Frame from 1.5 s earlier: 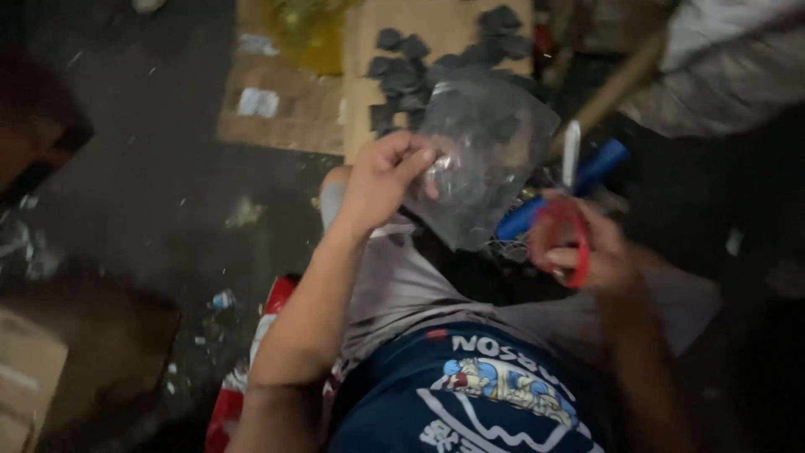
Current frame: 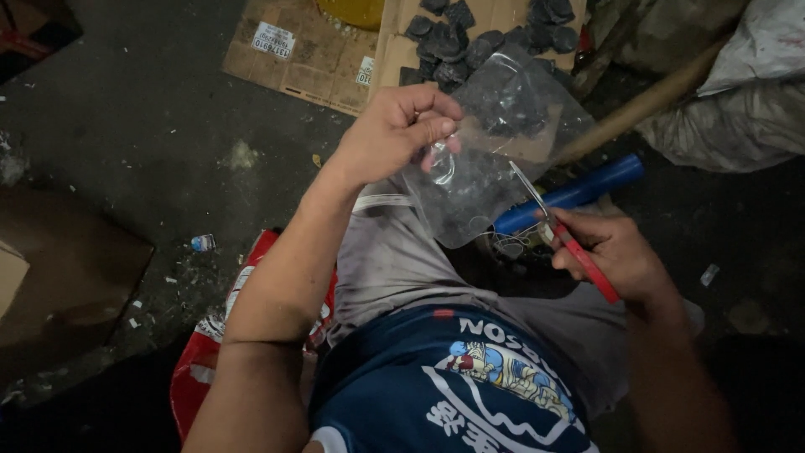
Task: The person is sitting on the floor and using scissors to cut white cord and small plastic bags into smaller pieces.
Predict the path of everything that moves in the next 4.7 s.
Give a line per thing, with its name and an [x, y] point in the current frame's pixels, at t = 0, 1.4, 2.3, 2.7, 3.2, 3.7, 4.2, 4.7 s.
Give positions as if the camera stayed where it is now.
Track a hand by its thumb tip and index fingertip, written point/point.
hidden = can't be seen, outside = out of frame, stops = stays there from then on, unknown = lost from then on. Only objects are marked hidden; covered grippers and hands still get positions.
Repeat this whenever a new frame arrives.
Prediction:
red-handled scissors: [562, 234] [542, 225] [549, 235] [570, 247] [654, 286] [689, 243] [604, 166] [599, 179]
small clear plastic piece: [497, 136] [524, 161] [554, 165] [592, 180] [626, 176] [599, 203] [543, 178] [532, 207]
larger clear plastic bag: [463, 199] [485, 222] [500, 234] [528, 255] hidden hidden hidden hidden
left hand: [454, 124]/[460, 122] [481, 165]/[517, 121] [502, 190]/[527, 127] [542, 212]/[575, 146] [590, 207]/[597, 163] [576, 181]/[590, 172] [533, 187]/[547, 146] [526, 172]/[553, 174]
right hand: [554, 262]/[542, 215] [526, 252]/[527, 192] [533, 255]/[532, 213] [550, 265]/[554, 226] [648, 281]/[649, 272] [648, 232]/[686, 205] [556, 175]/[590, 140] [553, 198]/[574, 161]

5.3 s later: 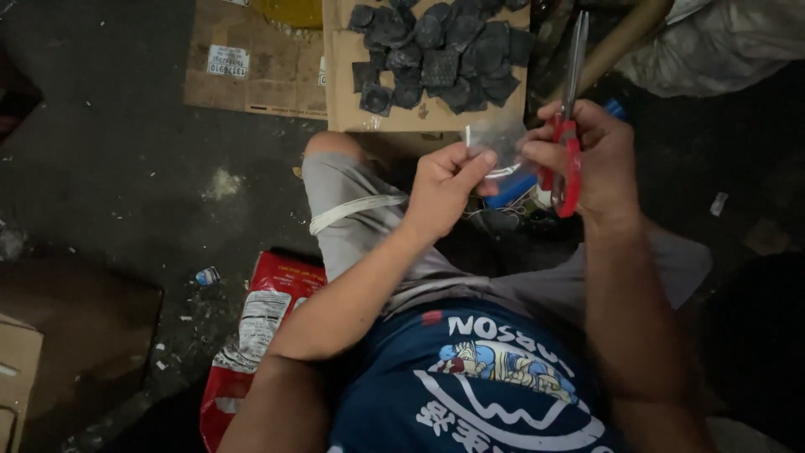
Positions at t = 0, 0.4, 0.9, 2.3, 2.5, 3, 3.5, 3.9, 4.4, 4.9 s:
red-handled scissors: [569, 131] [577, 114] [543, 125] [514, 181] [535, 150] [530, 118] [490, 180] [490, 174] [502, 167] [516, 162]
small clear plastic piece: [498, 151] [511, 141] [482, 117] [467, 139] [469, 140] [474, 137] [450, 101] [457, 104] [465, 117] [449, 107]
left hand: [493, 155]/[495, 163] [495, 152]/[494, 141] [479, 117]/[471, 114] [470, 145]/[466, 138] [475, 136]/[467, 131] [472, 157]/[474, 149] [457, 96]/[450, 102] [463, 98]/[456, 105] [476, 112]/[467, 118] [458, 108]/[451, 110]
right hand: [522, 145]/[542, 110] [521, 125]/[551, 93] [504, 136]/[522, 111] [484, 188]/[488, 164] [487, 166]/[506, 126] [489, 146]/[501, 91] [464, 191]/[463, 159] [467, 183]/[468, 156] [476, 171]/[476, 159] [505, 163]/[487, 150]

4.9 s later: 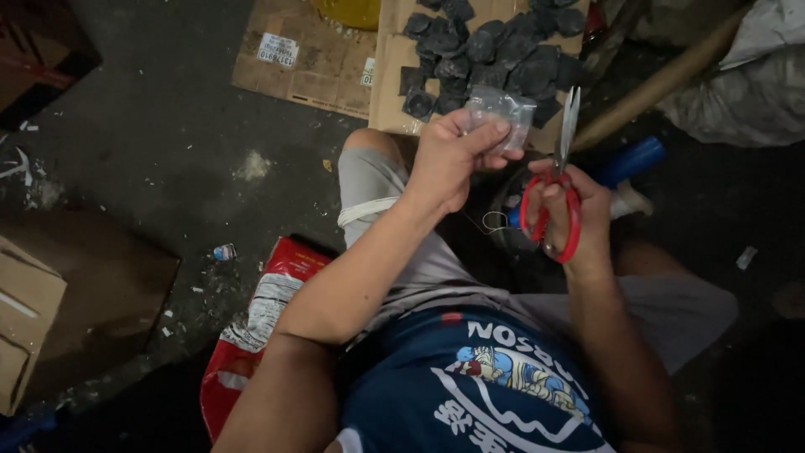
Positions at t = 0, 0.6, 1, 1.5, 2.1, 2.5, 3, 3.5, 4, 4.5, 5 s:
red-handled scissors: [558, 182] [553, 192] [553, 238] [542, 231] [552, 226] [547, 223] [520, 188] [563, 178] [560, 139] [612, 194] [573, 236]
small clear plastic piece: [501, 121] [502, 127] [492, 138] [495, 171] [474, 158] [485, 126] [511, 173] [550, 149] [536, 124] stops
left hand: [510, 123]/[501, 124] [511, 128]/[502, 134] [507, 150]/[491, 152] [498, 190]/[490, 186] [473, 171]/[472, 169] [480, 140]/[473, 142] [493, 196]/[483, 191] [451, 128]/[435, 114] [400, 105]/[392, 103] [397, 107]/[394, 105] [405, 102]/[396, 103]
right hand: [549, 182]/[530, 167] [547, 194]/[525, 178] [594, 249]/[515, 234] [587, 236]/[508, 235] [563, 228]/[527, 225] [519, 220]/[526, 205] [497, 194]/[509, 175] [540, 171]/[560, 164] [550, 141]/[556, 132] [592, 183]/[608, 182] [572, 225]/[579, 219]

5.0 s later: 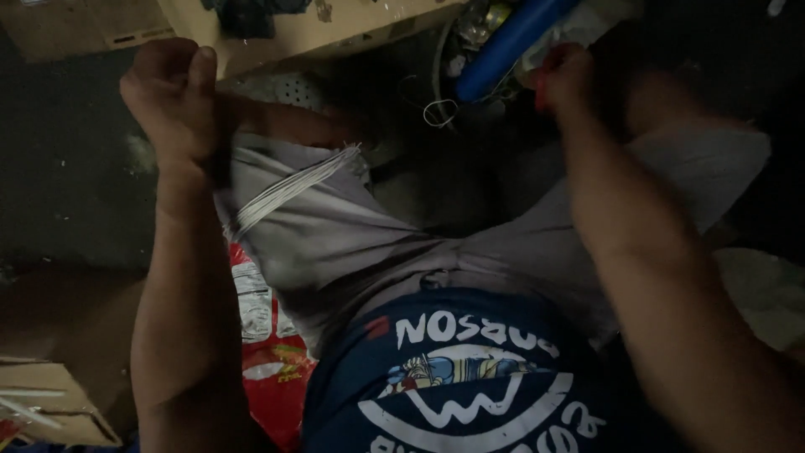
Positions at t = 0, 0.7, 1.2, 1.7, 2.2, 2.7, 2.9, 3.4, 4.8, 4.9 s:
red-handled scissors: [543, 86] [534, 126] [527, 158] [609, 113] [589, 137] [547, 181] [539, 193] [563, 131] [478, 200] [499, 172]
larger clear plastic bag: hidden hidden hidden [502, 174] [451, 128] [457, 124] [457, 156] [446, 160] [423, 188] [432, 185]
left hand: [205, 52]/[199, 55] [193, 56]/[193, 69] [201, 64]/[203, 81] [328, 128]/[331, 123] [434, 163]/[430, 135] [369, 172]/[364, 98] [407, 157]/[381, 92] [397, 164]/[368, 113] [413, 212]/[397, 171] [395, 241]/[356, 150]
right hand: [539, 70]/[547, 59] [510, 167]/[507, 152] [515, 154]/[520, 147] [541, 173]/[542, 146] [523, 176]/[538, 106] [494, 202]/[499, 151] [482, 217]/[485, 157] [488, 152]/[516, 108] [439, 190]/[454, 147] [450, 188]/[465, 149]

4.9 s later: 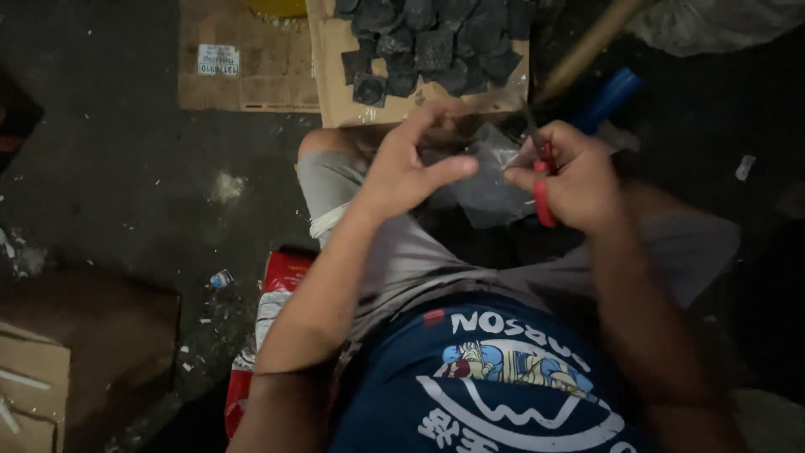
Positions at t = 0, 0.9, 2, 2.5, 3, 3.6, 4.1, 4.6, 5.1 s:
red-handled scissors: [542, 170] [575, 119] [613, 140] [618, 139] [563, 144] [576, 135] [573, 139] [569, 152] [548, 225]
larger clear plastic bag: [493, 176] [492, 166] [507, 164] [500, 156] [499, 173] [491, 153] [479, 161] [469, 131] [438, 121]
left hand: [482, 167]/[467, 115] [485, 132]/[471, 129] [469, 130]/[477, 115] [451, 121]/[471, 112] [493, 147]/[487, 102] [480, 138]/[465, 130] [478, 132]/[465, 147] [448, 119]/[438, 132] [417, 109]/[412, 123]
right hand: [506, 180]/[521, 152] [526, 138]/[546, 108] [552, 137]/[593, 114] [561, 138]/[603, 114] [515, 178]/[535, 137] [523, 168]/[544, 129] [526, 171]/[543, 135] [538, 165]/[548, 130] [575, 241]/[512, 203]

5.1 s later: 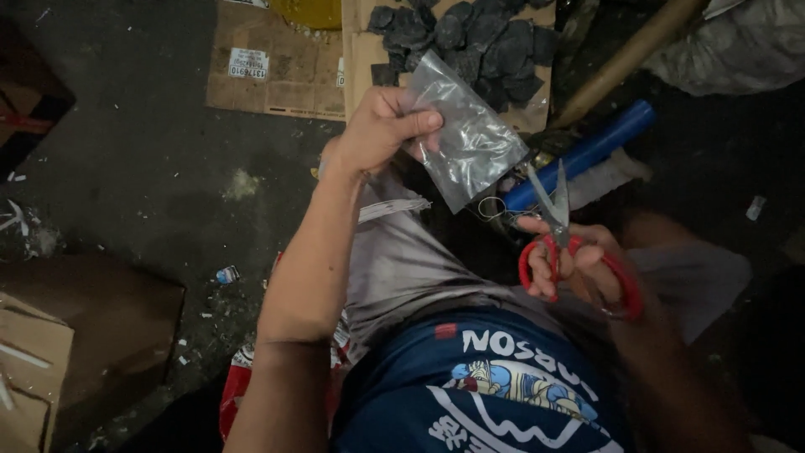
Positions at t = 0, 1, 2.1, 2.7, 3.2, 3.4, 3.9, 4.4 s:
red-handled scissors: [562, 239] [566, 241] [568, 251] [556, 226] [553, 213] [554, 208] [544, 200] [579, 184]
larger clear plastic bag: [462, 132] [467, 144] [471, 159] [496, 187] [494, 188] [490, 182] [492, 192] [484, 143]
left hand: [443, 119]/[437, 132] [455, 129]/[447, 131] [464, 144]/[456, 146] [488, 177]/[481, 180] [491, 181]/[486, 183] [488, 181]/[485, 180] [488, 193]/[488, 189] [471, 129]/[467, 137]
right hand: [588, 256]/[527, 216] [604, 249]/[526, 236] [628, 253]/[554, 272] [609, 228]/[530, 227] [622, 193]/[540, 245] [602, 200]/[536, 182] [592, 201]/[530, 200] [585, 192]/[556, 162]

